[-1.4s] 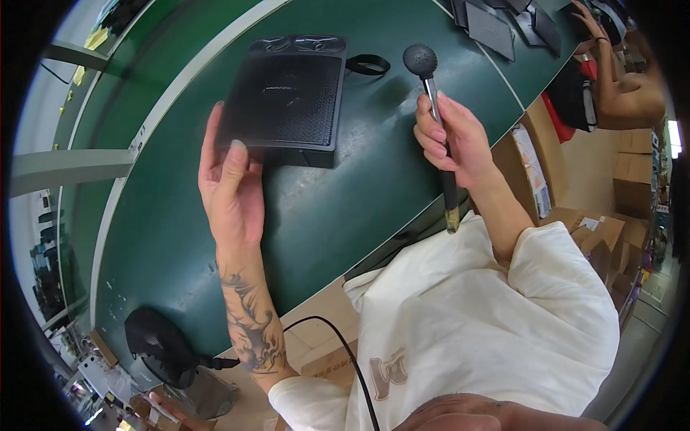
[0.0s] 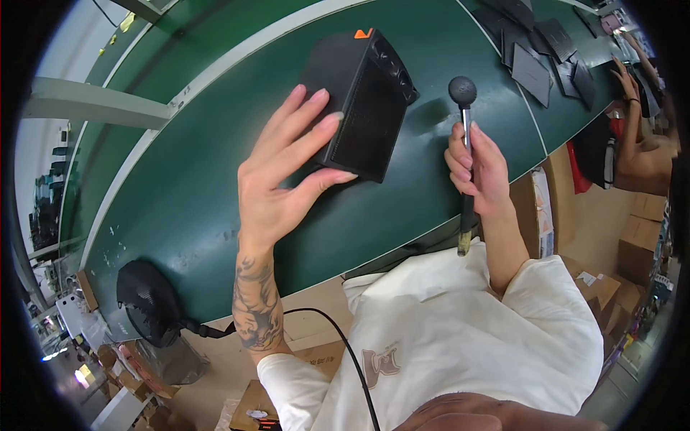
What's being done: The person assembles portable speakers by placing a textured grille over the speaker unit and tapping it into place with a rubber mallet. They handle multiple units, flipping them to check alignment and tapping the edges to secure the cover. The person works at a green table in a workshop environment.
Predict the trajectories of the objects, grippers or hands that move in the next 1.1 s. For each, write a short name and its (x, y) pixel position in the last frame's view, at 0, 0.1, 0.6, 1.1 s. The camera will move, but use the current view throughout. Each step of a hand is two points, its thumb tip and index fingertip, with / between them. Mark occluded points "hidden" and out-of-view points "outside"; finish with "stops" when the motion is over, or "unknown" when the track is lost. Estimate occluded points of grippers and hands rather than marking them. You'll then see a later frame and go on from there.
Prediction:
black portable speaker: (354, 105) (359, 106) (372, 112) (349, 94)
rubber mallet with metal shaft: (466, 153) (467, 153) (469, 153) (481, 141)
left hand: (345, 179)/(333, 114) (357, 187)/(354, 124) (372, 200)/(388, 149) (318, 145)/(292, 103)
right hand: (477, 124)/(457, 134) (477, 125)/(457, 136) (478, 126)/(459, 134) (491, 118)/(467, 129)

